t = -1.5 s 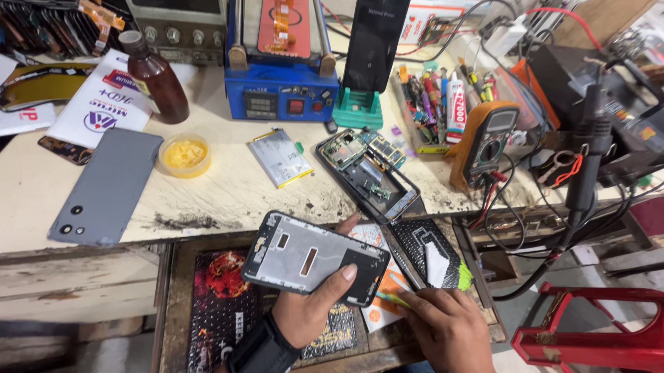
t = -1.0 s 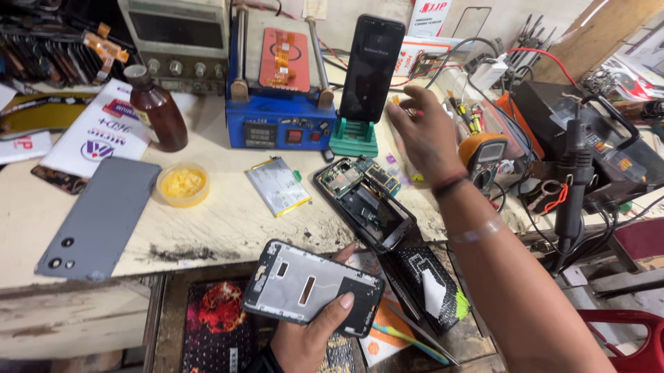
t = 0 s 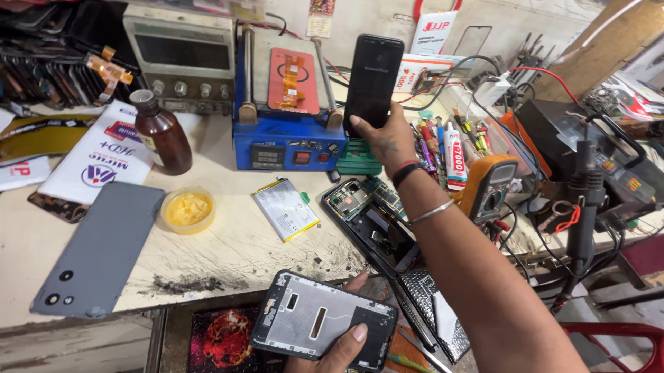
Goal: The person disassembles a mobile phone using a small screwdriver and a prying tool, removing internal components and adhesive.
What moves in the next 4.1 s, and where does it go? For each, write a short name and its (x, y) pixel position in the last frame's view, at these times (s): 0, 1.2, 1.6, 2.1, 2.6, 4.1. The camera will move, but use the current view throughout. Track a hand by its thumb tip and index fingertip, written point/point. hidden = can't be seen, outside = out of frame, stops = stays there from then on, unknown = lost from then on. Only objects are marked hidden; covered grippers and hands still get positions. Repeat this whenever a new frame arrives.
silver and black phone frame: (325, 321) (324, 318) (325, 320) (327, 297) (337, 300) (341, 302)
black smartphone: (372, 86) (479, 165) hidden hidden hidden hidden
metal tweezers: (425, 350) (425, 350) (425, 350) (425, 350) (425, 350) (495, 360)
left hand: (360, 325)/(350, 280) (360, 328)/(351, 282) (366, 334)/(368, 291) (368, 335)/(379, 288) (360, 342)/(363, 297) (358, 342)/(360, 315)
right hand: (350, 119)/(382, 97) (419, 223)/(481, 142) outside/(465, 343) outside outside (501, 357)/(499, 353)

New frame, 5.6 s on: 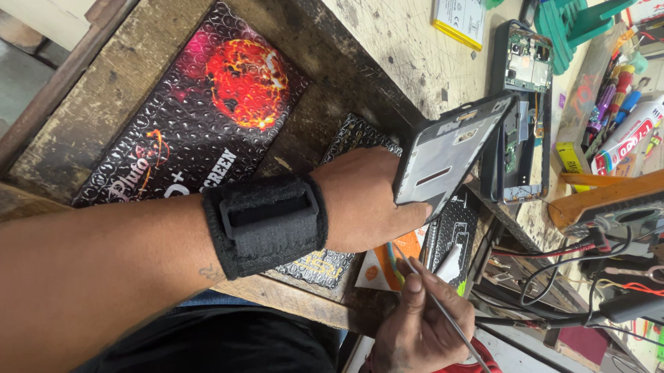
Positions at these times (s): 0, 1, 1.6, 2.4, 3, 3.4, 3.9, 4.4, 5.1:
silver and black phone frame: (446, 164) (447, 166) (446, 165) (443, 198) (442, 203) (445, 209) (519, 224) (557, 244) (526, 248)
metal tweezers: (442, 308) (446, 306) (441, 307) (538, 317) (471, 253) (476, 253) hidden hidden (517, 283)
small razor blade: hidden hidden hidden hidden hidden hidden (418, 268) (420, 211) (421, 134)
left hand: (424, 210)/(427, 200) (424, 209)/(426, 197) (423, 210)/(432, 194) (440, 241)/(446, 225) (457, 249)/(444, 228) (473, 255)/(432, 258) (459, 224)/(441, 238) (429, 238)/(472, 218) (453, 108)/(485, 74)
right hand: (416, 278)/(427, 277) (421, 273)/(431, 274) (418, 282)/(432, 283) (518, 302)/(516, 277) (441, 264)/(432, 241) (447, 263)/(432, 242) (459, 273)/(450, 252) (475, 280)/(466, 258) (475, 289)/(469, 273)

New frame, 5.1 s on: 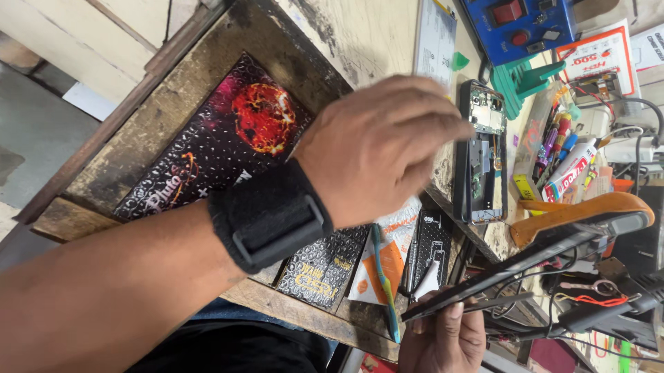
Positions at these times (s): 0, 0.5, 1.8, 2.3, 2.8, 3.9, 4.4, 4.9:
silver and black phone frame: (503, 271) (428, 253) (392, 268) (391, 275) (396, 271) (402, 265) stops
metal tweezers: (496, 303) (475, 304) (447, 274) (453, 287) (466, 291) (477, 292) stops
small razor blade: (411, 170) (411, 115) stops
left hand: (436, 151)/(459, 127) (428, 234)/(414, 225) (401, 248)/(417, 227) (402, 252)/(415, 240) (404, 250)/(405, 248) (404, 246)/(419, 244) stops
right hand: (461, 309)/(455, 295) (445, 303)/(437, 290) (421, 249)/(429, 254) (424, 250)/(432, 256) (444, 249)/(454, 255) (459, 251)/(465, 257) (467, 252)/(468, 263) (466, 252)/(469, 261)

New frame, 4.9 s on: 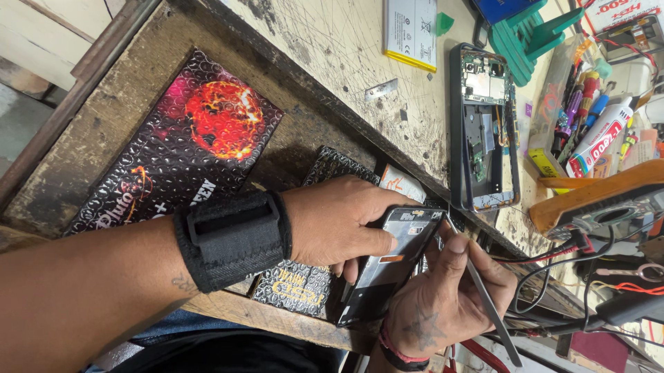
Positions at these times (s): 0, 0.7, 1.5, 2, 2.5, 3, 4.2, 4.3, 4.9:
left hand: (389, 244)/(413, 232) (388, 243)/(411, 235) (390, 244)/(417, 231) (390, 243)/(421, 226) (390, 243)/(416, 230) (390, 239)/(413, 233) (390, 239)/(425, 219) stops

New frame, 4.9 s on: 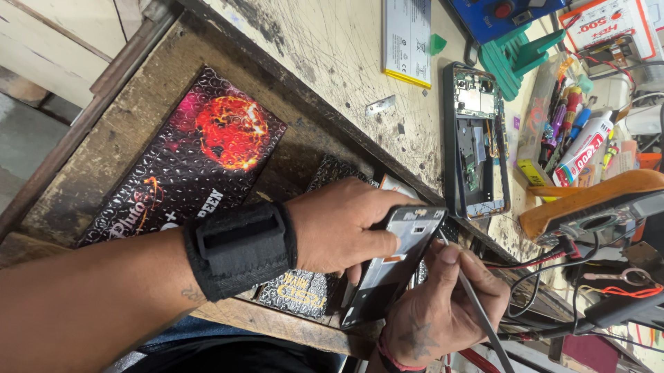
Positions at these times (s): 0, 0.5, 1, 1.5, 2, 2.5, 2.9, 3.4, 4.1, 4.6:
silver and black phone frame: (393, 263) (387, 271) (400, 253) (403, 247) (389, 256) (382, 259) (381, 251) (379, 248) (383, 244) (383, 243)
metal tweezers: (476, 303) (482, 300) (476, 311) (443, 303) (420, 297) (418, 282) stops
left hand: (391, 243)/(424, 220) (390, 251)/(416, 226) (393, 231)/(426, 201) (401, 213)/(424, 186) (394, 217)/(413, 195) (397, 219)/(417, 199) (395, 217)/(406, 192) (393, 218)/(392, 195) (394, 213)/(398, 192) (398, 213)/(404, 193)
right hand: (458, 252)/(469, 261) (460, 249)/(473, 262) (453, 259)/(460, 271) (479, 347)/(463, 344) (439, 310)/(451, 308) (540, 328)/(542, 319) outside outside (611, 84)/(605, 81) (618, 86)/(601, 86)

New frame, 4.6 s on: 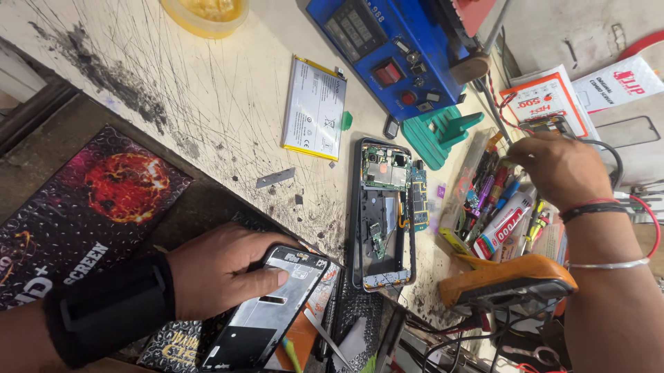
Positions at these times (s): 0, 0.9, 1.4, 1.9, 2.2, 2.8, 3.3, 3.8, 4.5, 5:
silver and black phone frame: (268, 308) (268, 298) (261, 283) (247, 283) (252, 285) (260, 284) (252, 292) (246, 298) stops
small white wipe: hidden (487, 355) (279, 322) (284, 314) (286, 302) (285, 304) (290, 294) (296, 281) (311, 266) (316, 268)
left hand: (283, 278)/(302, 255) (273, 267)/(295, 241) (278, 254)/(289, 241) (263, 255)/(289, 224) (265, 253)/(294, 230) (273, 247)/(304, 227) (271, 258)/(299, 237) (271, 262)/(300, 241) (274, 265)/(299, 248) (276, 265)/(306, 246)
right hand: (522, 159)/(509, 158) (503, 369)/(514, 360) (281, 329)/(289, 322) (283, 315)/(297, 299) (290, 298)/(302, 286) (292, 298)/(298, 292) (298, 287)/(305, 277) (300, 278)/(306, 268) (319, 263)/(324, 255) (324, 261)/(326, 255)

